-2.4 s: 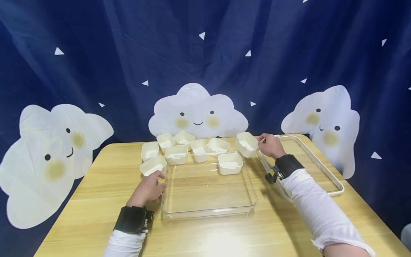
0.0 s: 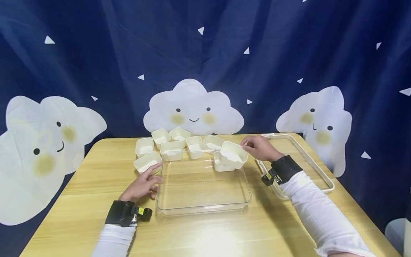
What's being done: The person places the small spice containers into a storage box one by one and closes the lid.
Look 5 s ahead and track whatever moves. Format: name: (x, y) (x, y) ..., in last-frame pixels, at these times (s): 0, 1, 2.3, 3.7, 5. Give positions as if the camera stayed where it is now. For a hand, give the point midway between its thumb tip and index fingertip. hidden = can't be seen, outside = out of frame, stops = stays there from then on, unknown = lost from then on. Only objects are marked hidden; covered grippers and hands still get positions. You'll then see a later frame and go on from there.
small cream spice container: (233, 155) (230, 166) (231, 174) stops
right hand: (242, 147) (237, 157) (235, 164) stops

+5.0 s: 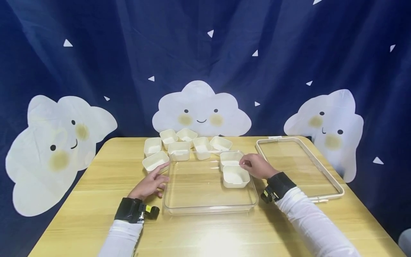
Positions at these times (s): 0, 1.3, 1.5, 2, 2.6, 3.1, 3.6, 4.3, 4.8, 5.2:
left hand: (168, 171) (167, 174) (167, 174) (167, 175) (155, 172) (155, 176) (153, 174) (152, 173) (153, 170) (153, 168)
right hand: (240, 166) (249, 168) (248, 170) stops

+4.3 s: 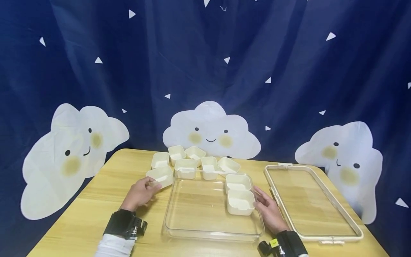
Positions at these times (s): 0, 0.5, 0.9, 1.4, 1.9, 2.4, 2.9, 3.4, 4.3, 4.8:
small cream spice container: (160, 177) (160, 172) (160, 169) (161, 167) (165, 167) (171, 168) (181, 171) (187, 178) (195, 177) (200, 178)
left hand: (157, 186) (158, 183) (159, 181) (160, 179) (163, 180) (168, 181) (177, 184) (180, 188) (185, 188) (190, 186)

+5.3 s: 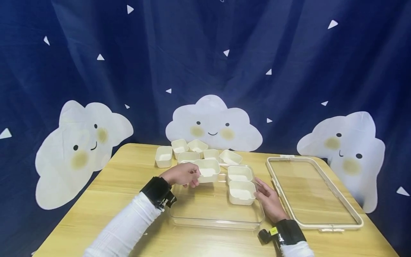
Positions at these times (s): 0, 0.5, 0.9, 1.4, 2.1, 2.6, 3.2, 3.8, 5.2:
small cream spice container: (207, 170) (211, 172) (213, 172) (215, 174) stops
left hand: (196, 178) (200, 180) (202, 179) (205, 181) (206, 182) (206, 182) (210, 179) (205, 182) (169, 147)

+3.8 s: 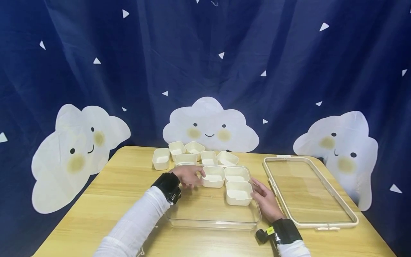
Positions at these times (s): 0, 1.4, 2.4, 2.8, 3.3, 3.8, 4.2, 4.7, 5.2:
left hand: (202, 183) (166, 149) (158, 161) (157, 163) (158, 164) (157, 163) stops

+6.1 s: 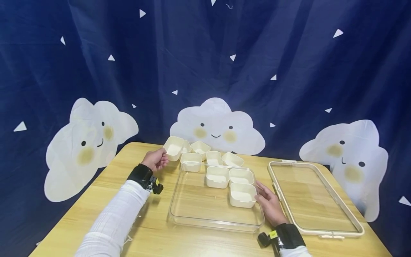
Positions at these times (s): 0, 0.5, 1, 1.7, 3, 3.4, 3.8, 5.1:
small cream spice container: (173, 148) (183, 148) (190, 151) (195, 156) (202, 167) (203, 172) (207, 174) (212, 185)
left hand: (164, 155) (172, 155) (177, 158) (180, 161) (186, 169) (186, 173) (190, 173) (196, 181)

